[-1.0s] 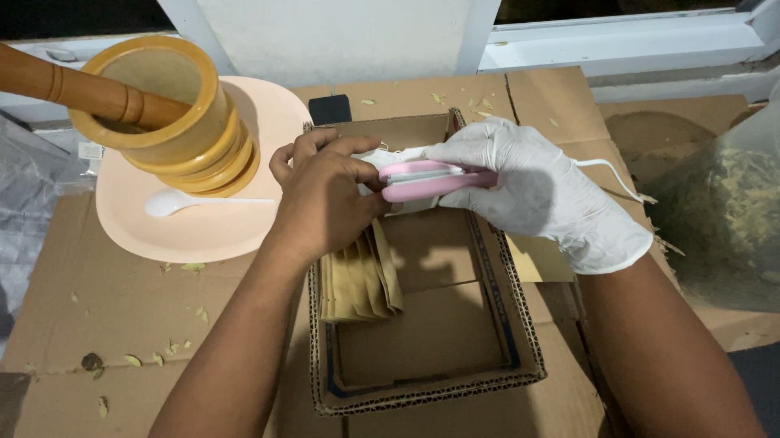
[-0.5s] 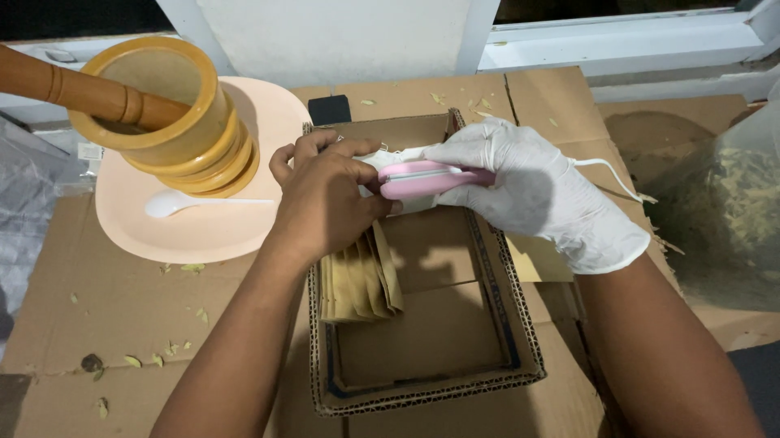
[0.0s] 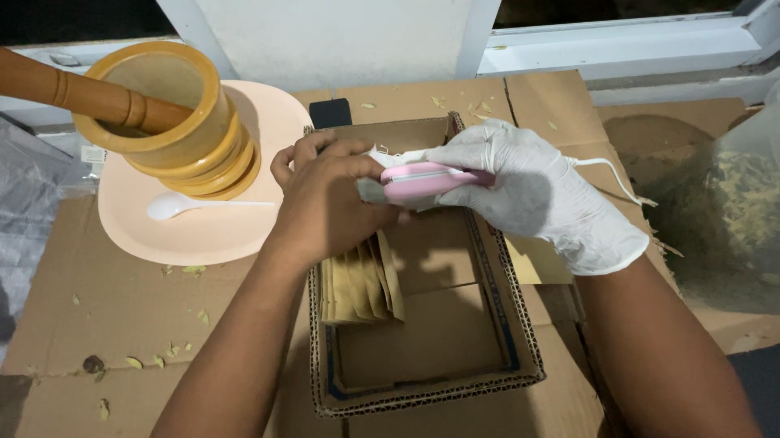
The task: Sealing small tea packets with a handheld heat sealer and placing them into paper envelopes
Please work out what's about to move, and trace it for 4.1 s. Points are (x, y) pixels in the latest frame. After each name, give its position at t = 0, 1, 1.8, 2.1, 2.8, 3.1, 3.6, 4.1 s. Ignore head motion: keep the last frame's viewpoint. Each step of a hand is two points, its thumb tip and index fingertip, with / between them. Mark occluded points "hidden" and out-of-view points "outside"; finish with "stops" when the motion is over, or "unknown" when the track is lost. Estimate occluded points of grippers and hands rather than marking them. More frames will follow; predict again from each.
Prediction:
pink handheld heat sealer: (447, 180) (438, 178) (432, 178) stops
left hand: (408, 221)/(392, 185) (413, 204)/(405, 178) stops
right hand: (435, 199)/(415, 163) (418, 195)/(417, 164) (414, 189)/(430, 181) stops

